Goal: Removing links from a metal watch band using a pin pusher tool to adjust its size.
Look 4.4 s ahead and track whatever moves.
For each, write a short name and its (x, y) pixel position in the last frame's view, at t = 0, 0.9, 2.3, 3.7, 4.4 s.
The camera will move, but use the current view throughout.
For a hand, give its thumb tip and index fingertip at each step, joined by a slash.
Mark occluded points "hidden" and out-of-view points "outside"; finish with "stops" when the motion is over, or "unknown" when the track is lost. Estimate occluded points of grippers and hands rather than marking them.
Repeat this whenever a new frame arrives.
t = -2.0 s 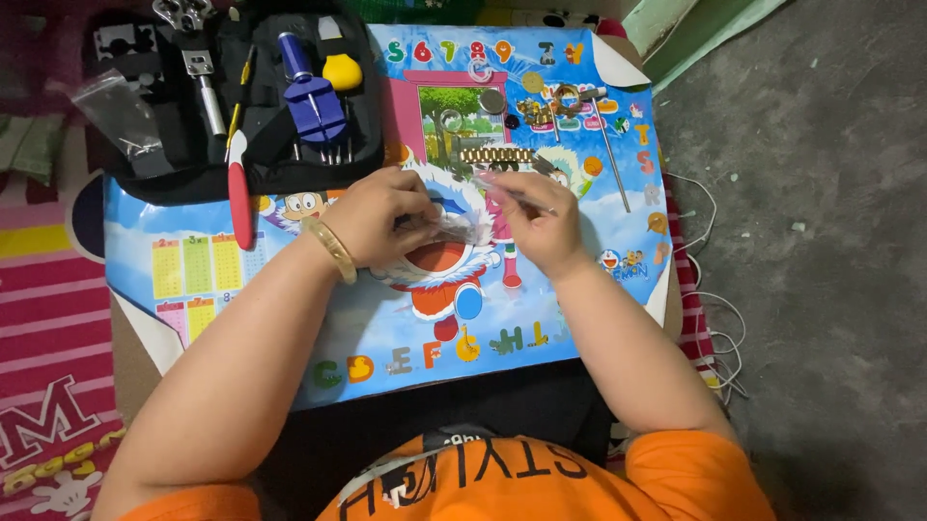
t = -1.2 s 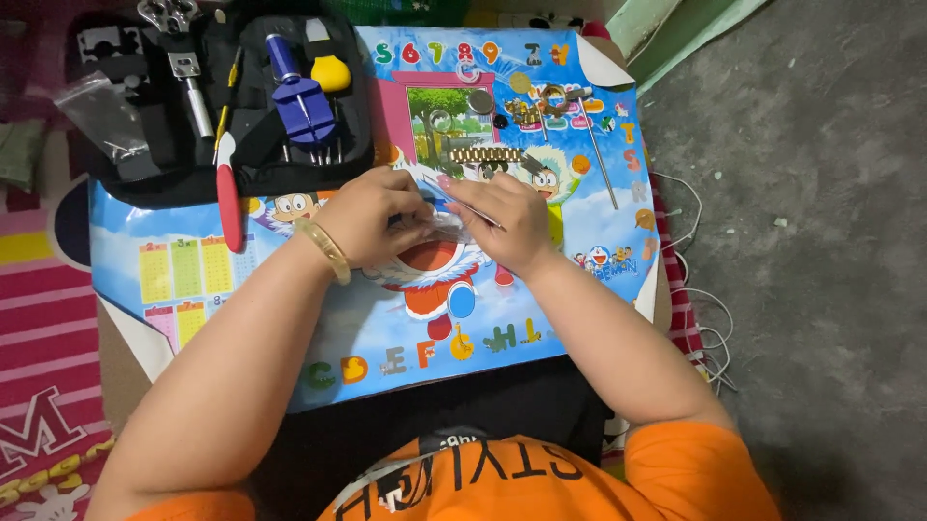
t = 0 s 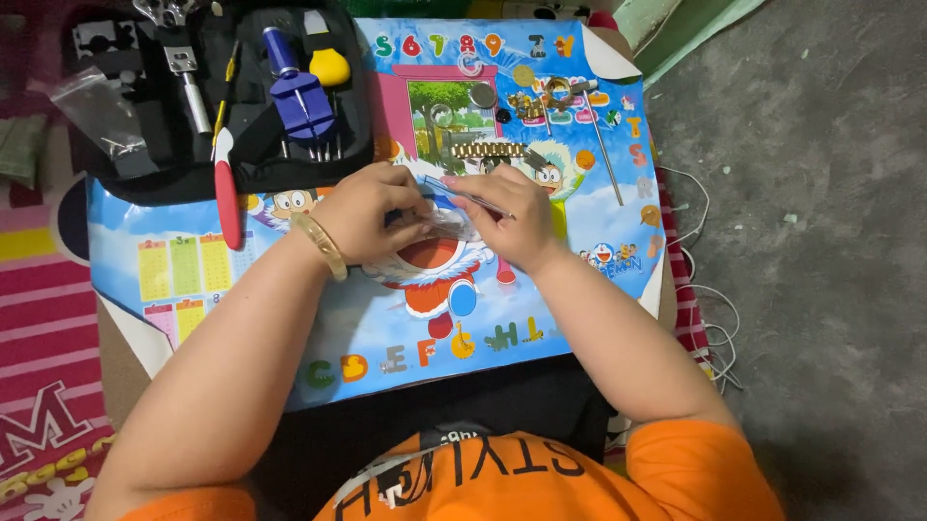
metal tweezers: (475, 200) (497, 204) (488, 198) (532, 189) (540, 183)
small clear plastic parts bag: (442, 223) (448, 223) (447, 223) (430, 190) (446, 221)
left hand: (430, 228)/(425, 217) (426, 229)/(424, 220) (426, 228)/(424, 218) (405, 200)/(399, 193) (417, 220)/(416, 217)
right hand: (458, 197)/(449, 186) (482, 198)/(471, 196) (476, 194)/(468, 192) (519, 185)/(511, 188) (525, 178)/(518, 179)

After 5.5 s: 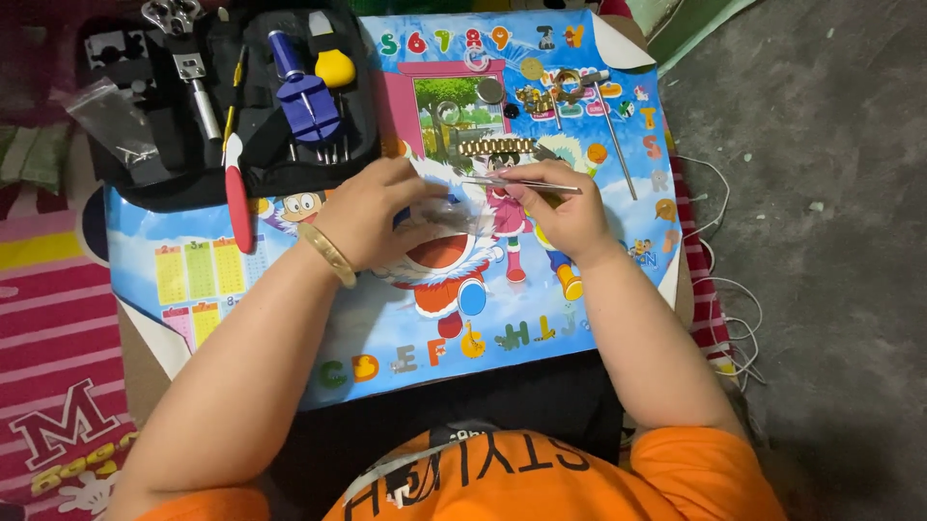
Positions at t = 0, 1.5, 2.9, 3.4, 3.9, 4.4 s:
metal tweezers: (521, 184) (499, 211) (527, 182) (523, 201) stops
small clear plastic parts bag: (455, 217) (454, 265) (456, 217) (450, 204) stops
left hand: (438, 227)/(443, 195) (442, 257)/(444, 250) (440, 223)/(432, 204) (423, 204)/(417, 198) stops
right hand: (509, 182)/(498, 175) (480, 209)/(473, 206) (532, 179)/(522, 178) (507, 203)/(498, 197) stops

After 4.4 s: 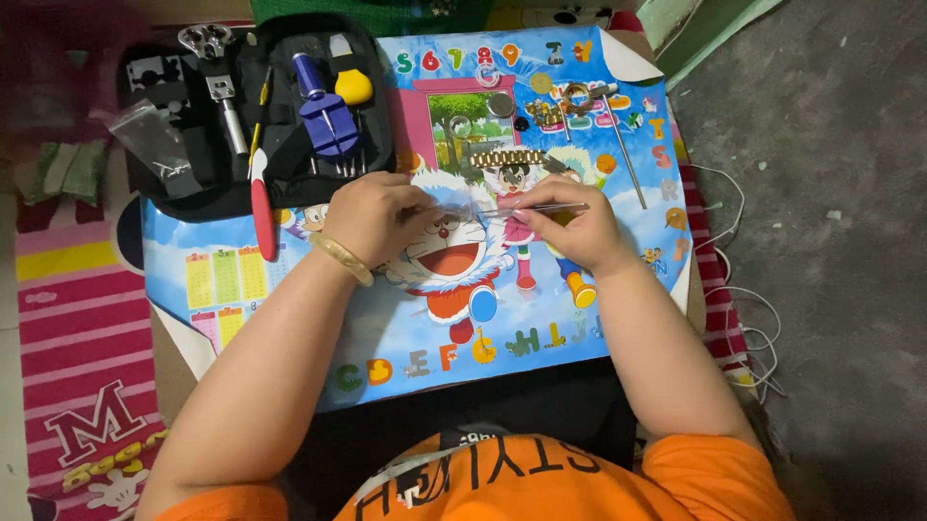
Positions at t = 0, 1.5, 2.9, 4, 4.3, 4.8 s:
metal tweezers: (532, 210) (582, 166) (574, 168) (533, 209) (529, 211) (533, 204)
right hand: (514, 211)/(508, 205) (567, 158)/(569, 160) (558, 161)/(561, 163) (511, 215)/(507, 211) (507, 220)/(503, 211) (509, 210)/(506, 201)

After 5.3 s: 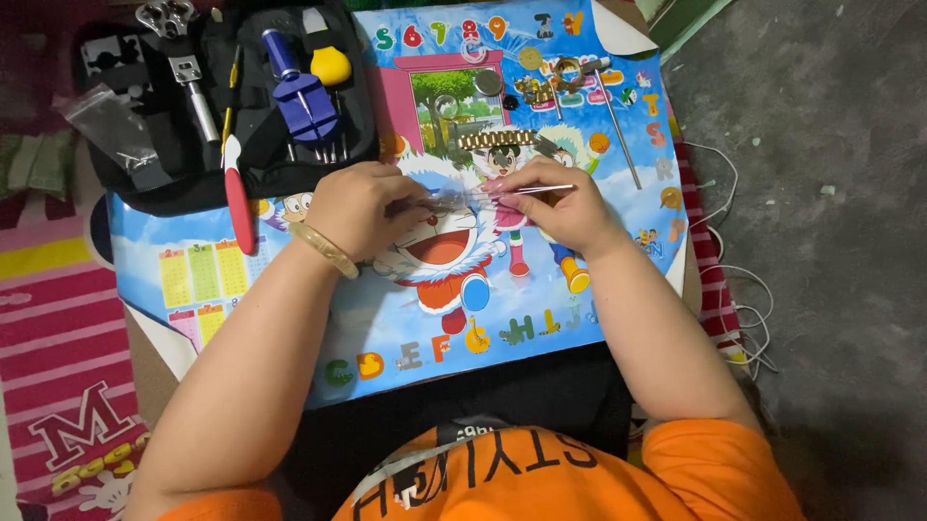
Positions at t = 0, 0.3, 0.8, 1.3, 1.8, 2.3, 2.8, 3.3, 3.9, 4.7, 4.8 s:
metal tweezers: (521, 191) (514, 194) (523, 190) (529, 187) (539, 185) (526, 191) (563, 162) (627, 131) (617, 135) (604, 135) (602, 137)
right hand: (495, 198)/(491, 188) (493, 198)/(489, 191) (502, 195)/(498, 193) (516, 191)/(510, 188) (516, 191)/(508, 188) (508, 195)/(501, 196) (544, 162)/(540, 163) (616, 119)/(612, 123) (602, 124)/(601, 127) (594, 126)/(592, 125) (591, 128)/(587, 128)

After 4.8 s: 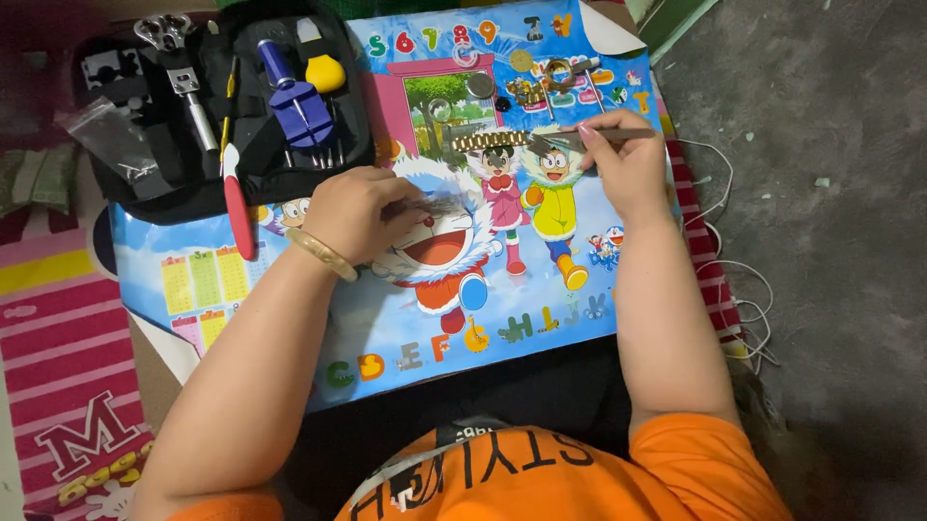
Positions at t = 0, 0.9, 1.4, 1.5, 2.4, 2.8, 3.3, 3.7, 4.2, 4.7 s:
metal tweezers: (595, 135) (512, 189) (511, 189) (514, 187) (519, 181) (520, 182) (527, 181) stops
right hand: (584, 126)/(580, 126) (493, 199)/(485, 187) (494, 196)/(485, 192) (497, 192)/(489, 188) (504, 181)/(497, 180) (508, 182)/(500, 182) (510, 181)/(500, 182) (510, 179)/(502, 179) (510, 185)/(502, 179) (513, 178)/(508, 176)

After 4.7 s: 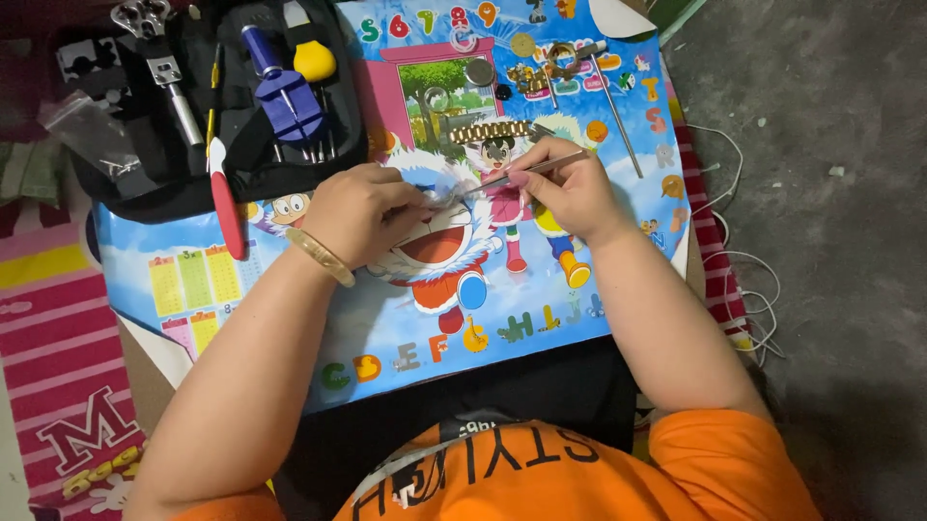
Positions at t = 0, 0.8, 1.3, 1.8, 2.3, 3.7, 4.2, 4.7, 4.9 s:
metal tweezers: (532, 171) (527, 175) (529, 168) (521, 178) (518, 186) (516, 152) (506, 159) (508, 161) (517, 150)
small clear plastic parts bag: (450, 195) (450, 195) (450, 195) (454, 198) (453, 200) (455, 213) stops
right hand: (513, 172)/(508, 170) (505, 180)/(499, 181) (514, 171)/(510, 171) (507, 185)/(504, 185) (494, 193)/(491, 193) (499, 153)/(493, 151) (478, 153)/(471, 149) (481, 152)/(473, 149) (498, 151)/(490, 143)

